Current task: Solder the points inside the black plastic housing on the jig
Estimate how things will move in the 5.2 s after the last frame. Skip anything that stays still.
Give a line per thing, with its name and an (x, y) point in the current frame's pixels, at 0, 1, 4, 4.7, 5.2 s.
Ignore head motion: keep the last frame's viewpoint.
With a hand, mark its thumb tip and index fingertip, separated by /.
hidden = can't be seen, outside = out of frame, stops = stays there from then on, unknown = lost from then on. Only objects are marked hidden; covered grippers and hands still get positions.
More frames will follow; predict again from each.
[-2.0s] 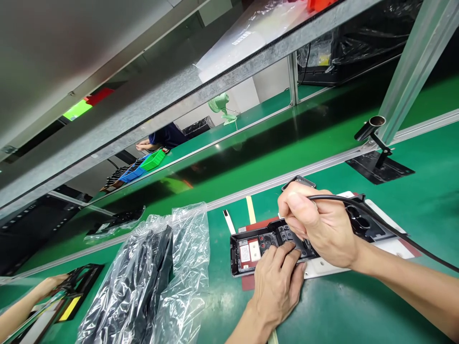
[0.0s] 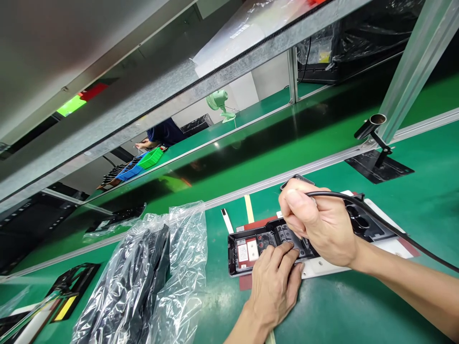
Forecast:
right hand: (285, 191)/(297, 221) (285, 189)/(299, 221) (280, 200)/(292, 223) (285, 188)/(295, 220) (285, 189)/(294, 220)

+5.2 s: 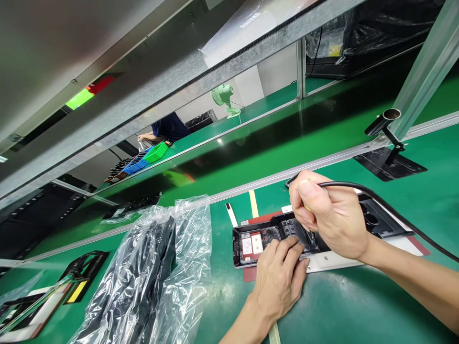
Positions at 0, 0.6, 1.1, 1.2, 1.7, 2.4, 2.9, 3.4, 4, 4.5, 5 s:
right hand: (297, 181)/(304, 213) (296, 182)/(303, 213) (298, 184)/(305, 214) (298, 182)/(305, 212) (298, 174)/(309, 205) (299, 171)/(317, 199) (302, 173)/(316, 201) stops

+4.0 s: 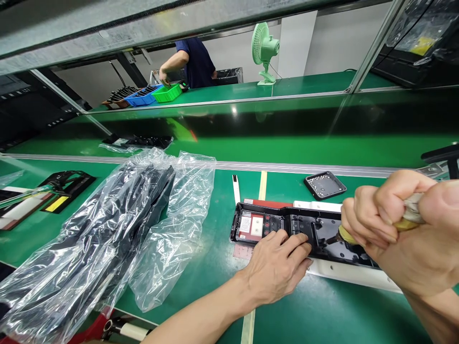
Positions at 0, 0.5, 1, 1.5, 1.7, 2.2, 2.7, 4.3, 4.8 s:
right hand: (427, 177)/(403, 221) (429, 176)/(400, 221) (435, 174)/(398, 220) (426, 175)/(401, 221) (420, 179)/(401, 222) (421, 182)/(399, 226) (420, 183)/(398, 229) (424, 181)/(397, 229) (417, 183)/(397, 228)

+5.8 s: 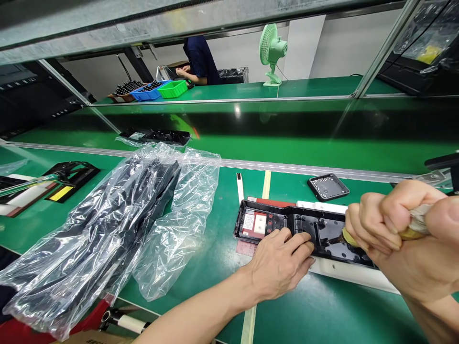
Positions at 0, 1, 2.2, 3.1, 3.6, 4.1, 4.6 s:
right hand: (437, 188)/(408, 231) (427, 188)/(403, 229) (428, 190)/(403, 229) (432, 191)/(406, 228) (441, 192)/(409, 228) (428, 191)/(406, 215) (429, 193)/(407, 228)

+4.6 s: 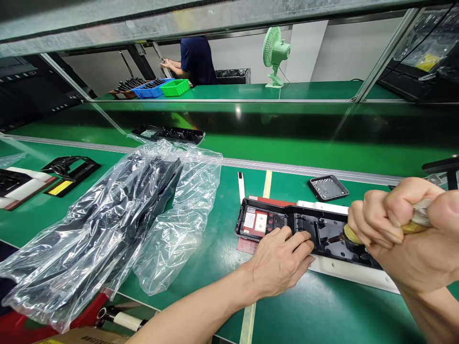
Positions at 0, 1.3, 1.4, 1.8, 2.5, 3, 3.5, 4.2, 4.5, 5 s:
yellow-handled soldering iron with black cord: (382, 229) (393, 229) (394, 230) (390, 230) (385, 228) (381, 226) (381, 228) (385, 226) (385, 225) (390, 225)
right hand: (429, 191)/(407, 225) (442, 179)/(409, 220) (440, 179)/(408, 221) (437, 181)/(409, 223) (427, 177)/(398, 219) (422, 173)/(393, 217) (421, 175)/(390, 218) (417, 178)/(398, 217) (410, 179)/(397, 216) (417, 179)/(401, 219)

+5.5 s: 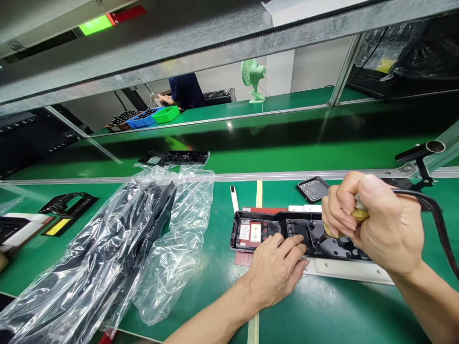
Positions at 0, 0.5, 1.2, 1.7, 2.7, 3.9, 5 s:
yellow-handled soldering iron with black cord: (349, 220) (346, 220) (372, 210) (372, 203) (348, 192) (341, 190) (340, 191)
right hand: (360, 175)/(352, 212) (348, 182)/(348, 217) (385, 162)/(378, 203) (384, 159)/(381, 190) (355, 156)/(347, 189) (338, 160)/(337, 194) (338, 154)/(339, 193)

